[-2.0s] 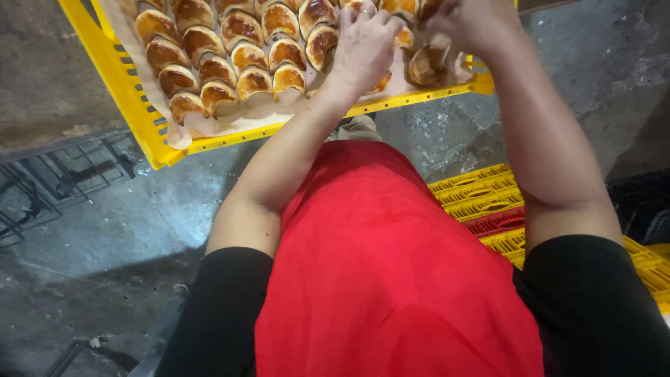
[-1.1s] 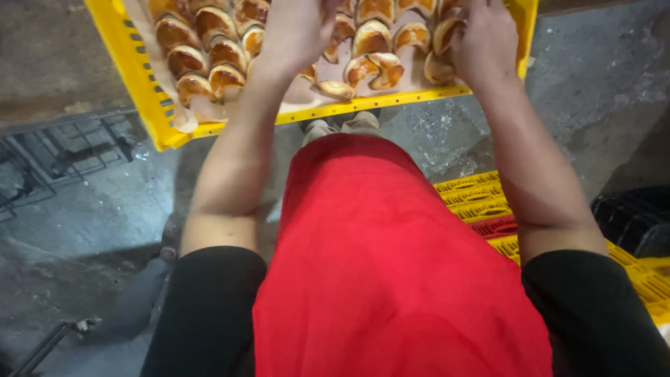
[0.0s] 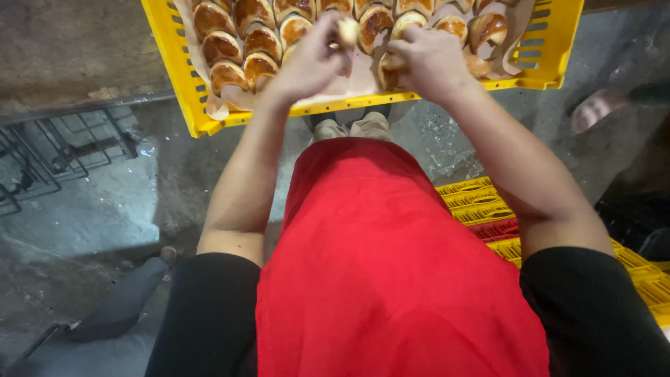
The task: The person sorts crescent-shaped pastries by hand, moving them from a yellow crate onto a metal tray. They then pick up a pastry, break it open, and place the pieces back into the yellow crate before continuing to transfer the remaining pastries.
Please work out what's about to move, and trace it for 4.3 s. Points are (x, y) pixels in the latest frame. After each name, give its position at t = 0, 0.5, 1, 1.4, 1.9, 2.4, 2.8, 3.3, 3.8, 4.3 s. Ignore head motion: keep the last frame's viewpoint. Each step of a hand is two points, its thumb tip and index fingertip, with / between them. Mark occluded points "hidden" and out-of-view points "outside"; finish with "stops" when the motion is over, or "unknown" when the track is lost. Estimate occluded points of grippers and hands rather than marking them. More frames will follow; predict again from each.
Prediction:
glazed crescent pastry: (396, 58) (418, 57) (440, 45) (433, 60) (432, 63) (427, 56) stops
left hand: (349, 59)/(354, 23) (376, 44)/(374, 14) (382, 43)/(389, 17) (404, 58)/(415, 25) (420, 80)/(425, 47) (418, 70)/(420, 43) (422, 68)/(421, 41) (421, 72)/(423, 41) (404, 68)/(401, 29) (348, 70)/(344, 16)
right hand: (406, 73)/(392, 46) (412, 68)/(418, 48) (431, 58)/(450, 31) (430, 69)/(428, 46) (442, 79)/(456, 54) (457, 58)/(452, 44) (454, 58)/(454, 44) (466, 66)/(475, 39) (468, 56)/(475, 48) (424, 37)/(430, 8)

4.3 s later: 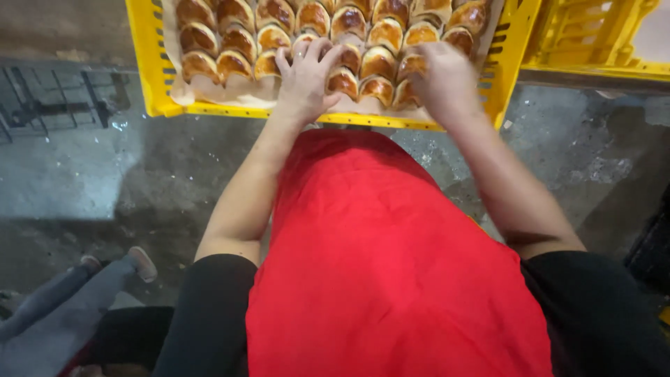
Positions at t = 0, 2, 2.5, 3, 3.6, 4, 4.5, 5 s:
left hand: (339, 96)/(342, 49) outside outside outside outside outside outside outside

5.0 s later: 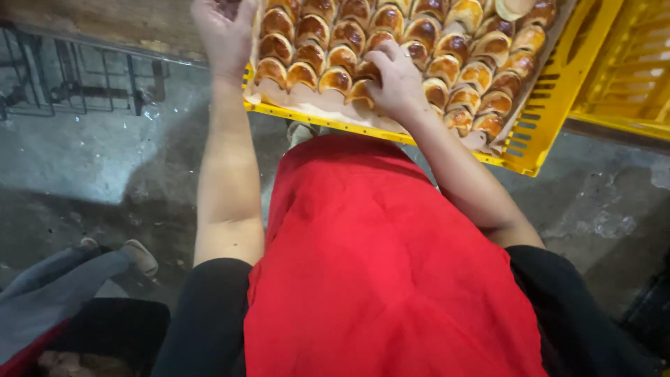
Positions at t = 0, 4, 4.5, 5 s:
left hand: outside outside (228, 6)/outside outside
right hand: (373, 85)/(372, 63) outside outside unknown

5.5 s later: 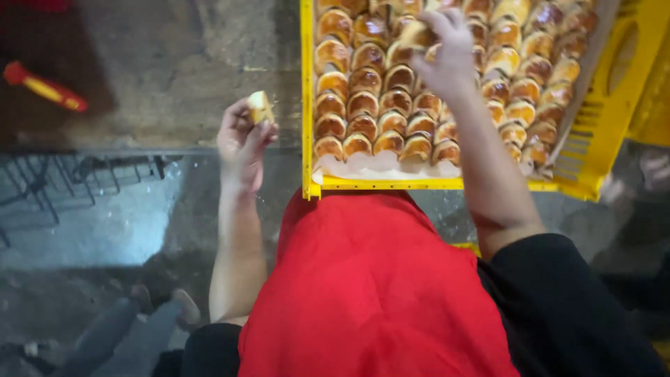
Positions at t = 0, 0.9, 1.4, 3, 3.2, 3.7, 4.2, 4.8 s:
metal baking tray: hidden hidden outside outside outside outside outside (46, 75)
broken crescent pastry: (417, 36) (218, 84) outside hidden hidden hidden hidden hidden
left hand: (265, 124)/(252, 103) (220, 117)/(150, 69) outside outside outside outside outside outside
right hand: (422, 54)/(428, 20) (217, 89)/(206, 66) outside outside outside outside (90, 137)/(86, 90) (127, 138)/(129, 106)

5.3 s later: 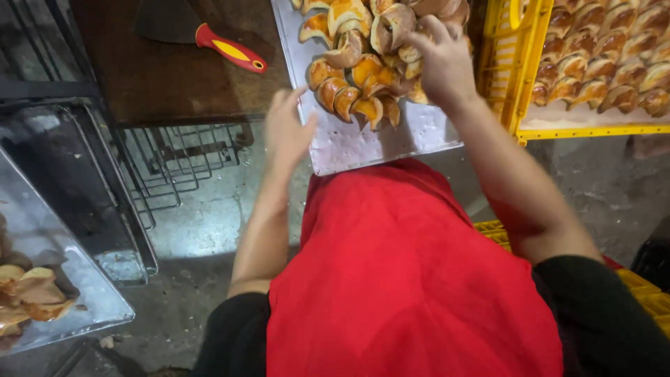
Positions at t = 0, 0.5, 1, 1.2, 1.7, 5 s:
glazed crescent pastry: hidden (550, 20) outside outside outside hidden
glazed crescent pastry: hidden hidden (471, 4) outside outside hidden
left hand: (318, 118)/(309, 91) (396, 83)/(400, 55) (464, 26)/outside (525, 12)/outside (563, 6)/outside outside
right hand: (433, 56)/(410, 35) (568, 23)/(538, 5) outside outside outside outside

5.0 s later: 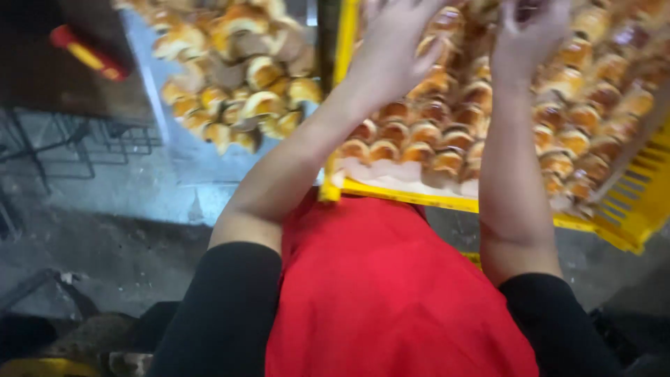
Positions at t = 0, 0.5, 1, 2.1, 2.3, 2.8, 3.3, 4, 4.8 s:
glazed crescent pastry: hidden (188, 56) (188, 45) (515, 68) (503, 70) hidden hidden hidden hidden
glazed crescent pastry: hidden hidden hidden hidden hidden (223, 112) (390, 92) (432, 92) hidden
glazed crescent pastry: hidden hidden hidden hidden hidden hidden (233, 94) (184, 86) (184, 30)
left hand: (432, 39)/(434, 9) (199, 85)/(174, 54) (198, 65)/(184, 36) (500, 66)/(500, 52) (356, 37)/(326, 26) (227, 113)/(217, 95) (248, 109)/(224, 80) (155, 93)/(161, 86) (167, 47)/(180, 17)

